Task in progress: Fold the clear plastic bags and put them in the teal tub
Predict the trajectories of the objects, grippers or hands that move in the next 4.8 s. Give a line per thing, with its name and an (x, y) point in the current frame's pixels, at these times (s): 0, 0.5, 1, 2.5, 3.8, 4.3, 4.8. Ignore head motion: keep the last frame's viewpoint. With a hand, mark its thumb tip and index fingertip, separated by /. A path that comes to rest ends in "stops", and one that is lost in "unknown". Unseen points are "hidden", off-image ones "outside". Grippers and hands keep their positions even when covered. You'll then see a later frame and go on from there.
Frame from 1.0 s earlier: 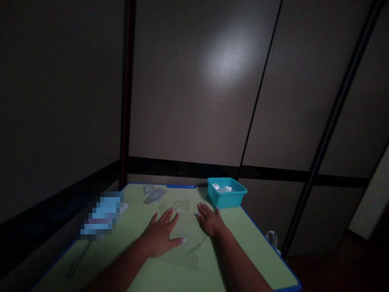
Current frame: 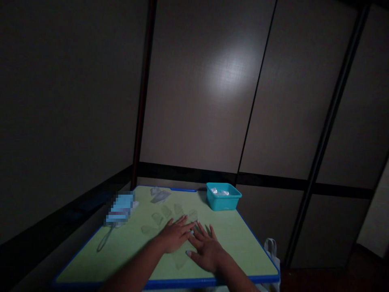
clear plastic glove-shaped bag: (173, 230) (174, 225) (174, 229) (168, 237) (185, 240) stops
left hand: (191, 233)/(195, 222) (176, 226)/(170, 215) (161, 227)/(155, 215) (160, 232)/(157, 219) (173, 268)/(180, 233) (168, 242)/(168, 223) (195, 225)/(192, 213)
right hand: (189, 253)/(186, 234) (180, 230)/(188, 217) (192, 238)/(198, 221) (182, 239)/(187, 221) (193, 258)/(196, 232) (202, 244)/(207, 225) (197, 249)/(200, 230)

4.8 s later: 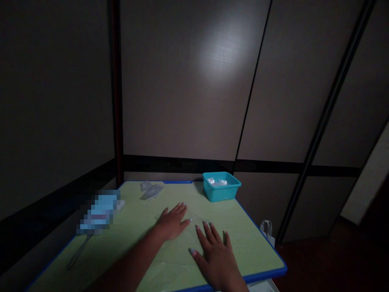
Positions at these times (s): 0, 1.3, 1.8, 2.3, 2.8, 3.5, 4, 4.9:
left hand: (191, 220)/(188, 207) (178, 261)/(179, 233) outside/(168, 257) outside/(159, 284) (162, 255)/(163, 259) outside/(173, 263) (152, 286)/(164, 252) (178, 252)/(181, 230)
right hand: (194, 250)/(198, 226) (192, 252)/(198, 225) (190, 275)/(191, 239) outside/(168, 257) outside/(189, 265) outside/(176, 262) outside/(194, 254) (183, 249)/(185, 227)

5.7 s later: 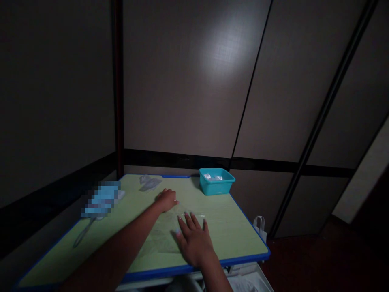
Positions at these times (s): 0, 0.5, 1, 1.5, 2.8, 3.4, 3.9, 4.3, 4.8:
clear plastic glove-shaped bag: (172, 227) (170, 228) (171, 232) (174, 234) (177, 230) (165, 235) (167, 234) (159, 218) (160, 218)
left hand: (178, 203)/(175, 202) (174, 203)/(174, 205) (173, 219)/(173, 221) (182, 222)/(187, 209) (182, 227)/(185, 213) (167, 222)/(168, 206) (170, 217)/(169, 206) (161, 201)/(162, 195) (160, 203)/(162, 196)

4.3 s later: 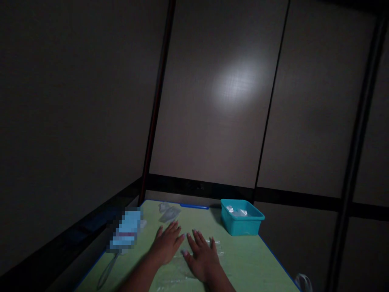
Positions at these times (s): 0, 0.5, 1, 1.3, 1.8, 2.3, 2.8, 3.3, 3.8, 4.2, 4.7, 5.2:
clear plastic glove-shaped bag: (181, 260) (182, 260) (194, 259) (193, 263) (188, 260) (184, 264) (185, 262) stops
left hand: (184, 237)/(183, 229) (182, 240)/(182, 230) (196, 259)/(199, 238) (192, 256)/(193, 241) (185, 244)/(187, 229) (176, 236)/(169, 228) (170, 233)/(166, 232) (171, 228)/(169, 231) (174, 226)/(171, 230) (174, 232)/(173, 226) (171, 233)/(173, 224) (170, 235)/(173, 235)
right hand: (188, 248)/(188, 234) (189, 244)/(189, 230) (202, 239)/(201, 227) (202, 241)/(202, 230) (202, 241)/(203, 229) (203, 241)/(203, 230) (209, 239)/(205, 228) (211, 237)/(211, 234) (208, 240)/(212, 239) (209, 242)/(212, 241) (209, 240)/(210, 241) (210, 239)/(212, 237)

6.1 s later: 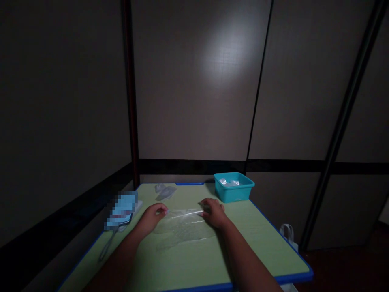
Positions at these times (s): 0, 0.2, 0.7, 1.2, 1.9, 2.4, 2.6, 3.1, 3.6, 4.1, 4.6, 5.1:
clear plastic glove-shaped bag: (185, 227) (185, 228) (184, 231) (184, 235) (183, 239) (183, 239) (184, 238) (191, 238) (193, 239) (188, 240) stops
left hand: (168, 212)/(168, 213) (167, 214)/(167, 214) (164, 220)/(165, 221) (164, 242)/(166, 244) (160, 255)/(163, 257) (160, 252)/(166, 238) (180, 244)/(183, 223) (220, 241)/(212, 222) (211, 236)/(205, 214) (210, 255)/(199, 225) (180, 250)/(169, 232) (220, 232)/(208, 216)
right hand: (202, 214)/(202, 204) (202, 214)/(201, 211) (207, 217)/(205, 217) (210, 228)/(207, 228) (213, 239)/(210, 239) (213, 239)/(209, 234) (211, 230)/(205, 220) (230, 232)/(228, 215) (228, 225)/(227, 213) (203, 225)/(200, 213) unknown

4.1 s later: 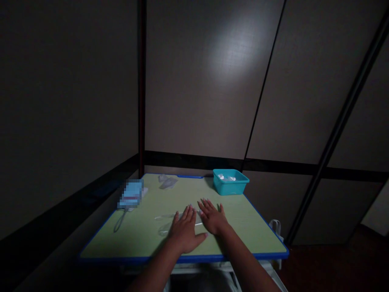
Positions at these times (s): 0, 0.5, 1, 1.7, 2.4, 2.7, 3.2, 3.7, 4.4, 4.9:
left hand: (206, 233)/(197, 210) (180, 228)/(172, 215) (216, 216)/(206, 203) (171, 224)/(168, 210) (166, 226)/(165, 212) (165, 226)/(164, 212) (222, 212)/(213, 200) unknown

